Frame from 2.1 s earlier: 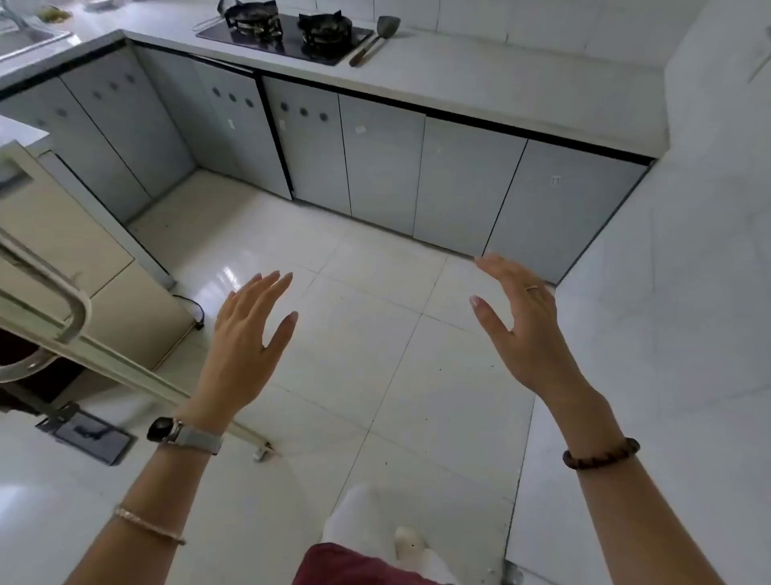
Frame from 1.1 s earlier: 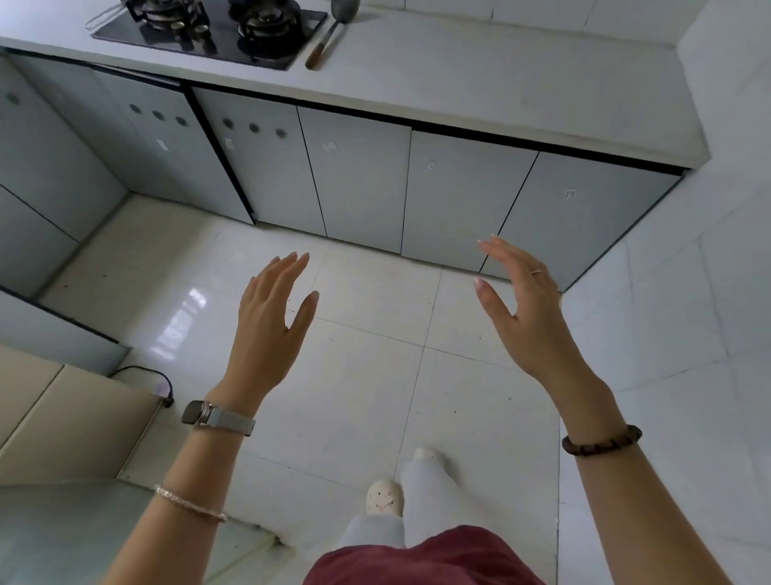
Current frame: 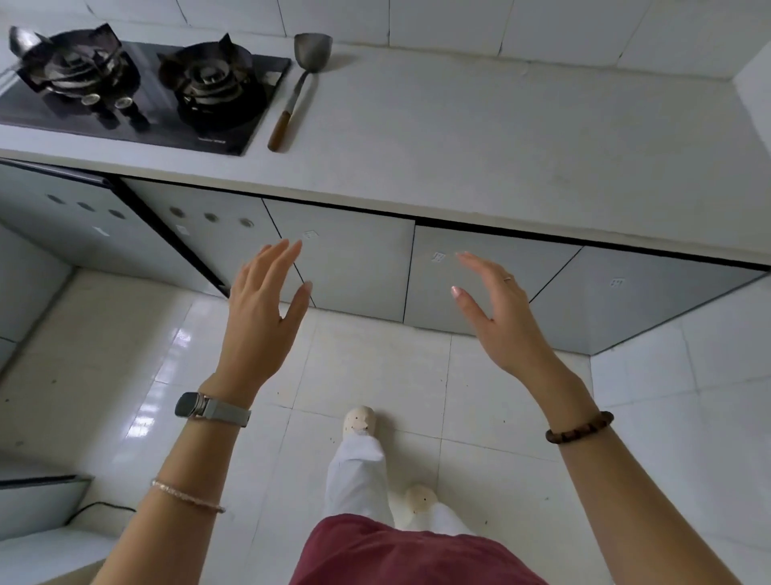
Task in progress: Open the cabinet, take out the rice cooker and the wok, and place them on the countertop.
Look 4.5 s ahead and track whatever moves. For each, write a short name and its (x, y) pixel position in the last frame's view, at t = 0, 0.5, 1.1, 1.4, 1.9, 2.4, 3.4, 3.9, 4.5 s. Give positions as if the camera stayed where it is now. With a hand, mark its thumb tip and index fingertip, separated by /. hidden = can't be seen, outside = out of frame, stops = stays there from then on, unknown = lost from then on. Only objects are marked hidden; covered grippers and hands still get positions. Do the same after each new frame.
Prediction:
gray cabinet door with black trim: (479, 283) (479, 283) (479, 283) (480, 284) (487, 295) (502, 322) (549, 352) (557, 357) (557, 357)
left hand: (306, 284)/(297, 246) (333, 198)/(335, 170) (363, 205)/(365, 186) (365, 207)/(367, 190) (378, 230)/(385, 214) (428, 277)/(438, 264) (540, 350)/(535, 334) (497, 303)/(501, 296) (401, 236)/(410, 236)
right hand: (458, 288)/(458, 255) (453, 211)/(450, 207) (451, 224)/(433, 228) (450, 217)/(438, 224) (456, 257)/(441, 255) (502, 326)/(477, 321) (677, 384)/(627, 377) (637, 316)/(639, 304) (498, 220)/(508, 197)

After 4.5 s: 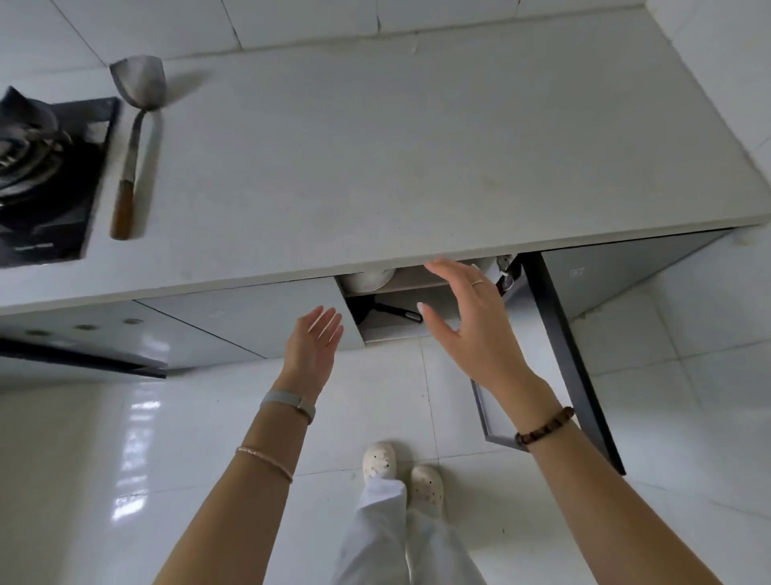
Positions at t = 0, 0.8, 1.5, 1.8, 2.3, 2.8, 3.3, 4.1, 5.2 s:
gray cabinet door with black trim: (259, 316) (261, 315) (251, 345) (228, 368) (197, 392) (165, 402) (232, 361) stops
left hand: (315, 318)/(328, 310) (287, 288)/(304, 275) (251, 373)/(283, 360) (204, 431)/(242, 415) (102, 479)/(157, 471) (8, 483)/(64, 495) (16, 483)/(70, 484) (236, 369)/(244, 353) (302, 265)/(305, 256)
right hand: (424, 304)/(429, 264) (398, 275)/(401, 239) (368, 356)/(365, 311) (290, 423)/(279, 375) (116, 469)/(111, 421) (19, 487)/(7, 444) (46, 461)/(37, 417) (346, 348)/(345, 319) (411, 263)/(409, 256)

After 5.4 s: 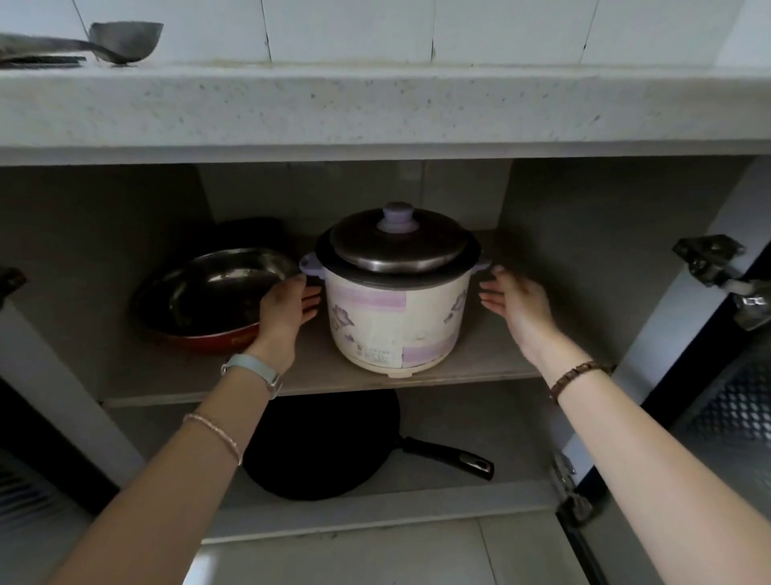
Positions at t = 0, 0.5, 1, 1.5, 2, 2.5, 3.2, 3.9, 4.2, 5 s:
white and purple rice cooker: (398, 293) (397, 293) (407, 302) (383, 425) hidden outside outside outside stops
left hand: (299, 277)/(308, 275) (308, 259)/(316, 262) (297, 299)/(308, 300) (76, 458)/(123, 487) unknown
right hand: (497, 270)/(490, 271) (485, 262)/(480, 261) (513, 275)/(495, 270) (585, 356)/(546, 345) unknown

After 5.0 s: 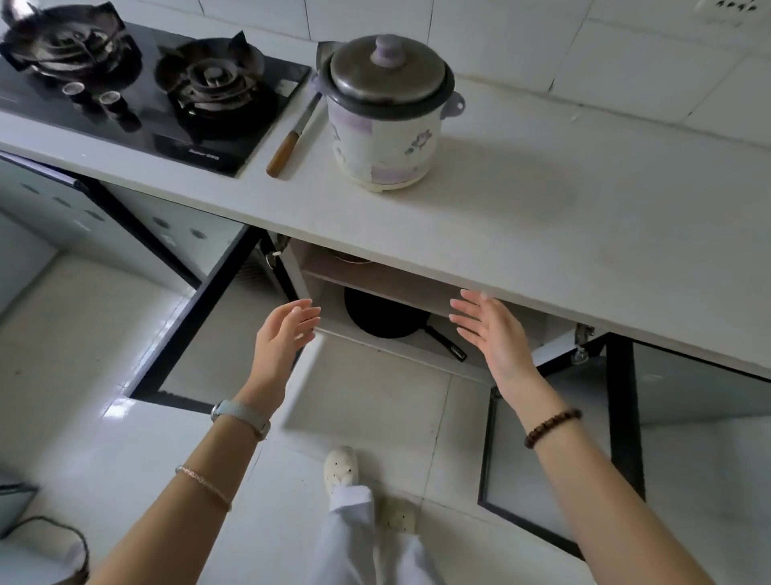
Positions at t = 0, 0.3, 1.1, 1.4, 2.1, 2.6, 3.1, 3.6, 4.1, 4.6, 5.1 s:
black wok with long handle: (385, 314) (385, 314) (385, 314) (385, 314) (387, 332) (387, 328) (387, 330) (368, 343) (338, 354) (324, 418) outside
left hand: (299, 311)/(312, 305) (333, 329)/(345, 324) (384, 339)/(392, 336) (393, 344)/(401, 342) (404, 355)/(410, 355) (408, 353)/(410, 357) (405, 352)/(406, 358) (393, 367)/(394, 371) (380, 395)/(381, 400) (391, 447)/(393, 459) (378, 542)/(384, 569)
right hand: (482, 296)/(460, 293) (447, 320)/(430, 319) (435, 341)/(426, 339) (445, 342)/(443, 339) (417, 363)/(421, 361) (394, 365)/(395, 367) (398, 363)/(396, 366) (388, 380)/(384, 382) (374, 409)/(370, 416) (382, 472)/(377, 481) outside

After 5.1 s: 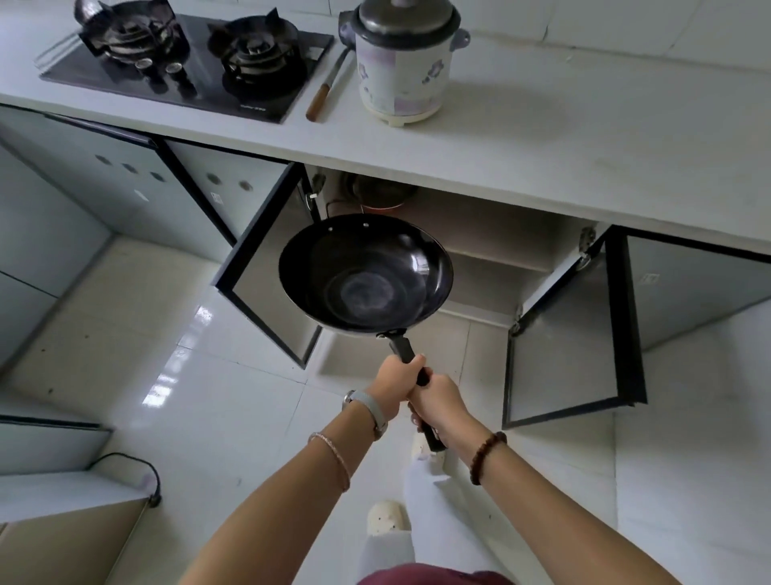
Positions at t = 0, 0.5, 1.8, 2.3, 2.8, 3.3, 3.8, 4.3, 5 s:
black wok with long handle: (365, 274) (377, 234) (563, 89) (561, 84) (557, 88) (552, 94) (544, 100) (544, 97) (547, 90)
left hand: (422, 359)/(428, 371) (443, 353)/(448, 366) (583, 164)/(581, 172) (581, 147)/(579, 153) (586, 143)/(584, 151) (598, 151)/(599, 165) (636, 150)/(636, 165) (634, 158)/(636, 165) (585, 232)/(590, 226)
right hand: (413, 388)/(405, 397) (429, 392)/(421, 403) (563, 174)/(556, 174) (561, 154)/(555, 157) (564, 154)/(560, 155) (584, 167)/(595, 168) (639, 179)/(661, 167) (661, 176)/(682, 166) (667, 343)/(661, 344)

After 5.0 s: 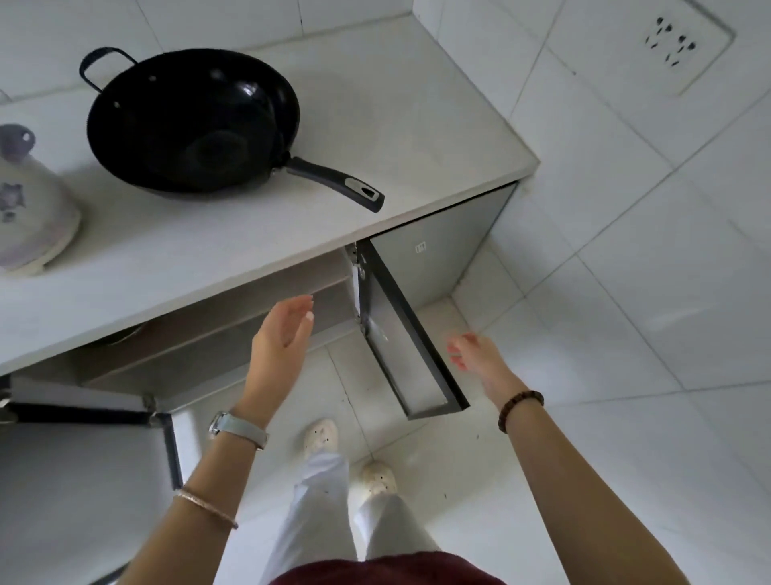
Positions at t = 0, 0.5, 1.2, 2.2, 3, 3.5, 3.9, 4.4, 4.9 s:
gray cabinet door with black trim: (404, 338) (402, 334) (346, 335) (324, 300) (321, 295) stops
gray cabinet door with black trim: (78, 489) (78, 489) (78, 489) (78, 489) (78, 489) (78, 489) (78, 489) (49, 490) (99, 449)
left hand: (309, 315)/(312, 299) (254, 372)/(253, 351) (114, 391)/(116, 369) (36, 420)/(39, 395) outside outside outside outside outside/(10, 524)
right hand: (449, 341)/(445, 347) (445, 359)/(437, 373) (331, 373)/(315, 387) (214, 285)/(208, 296) (91, 351)/(84, 312) outside outside outside outside

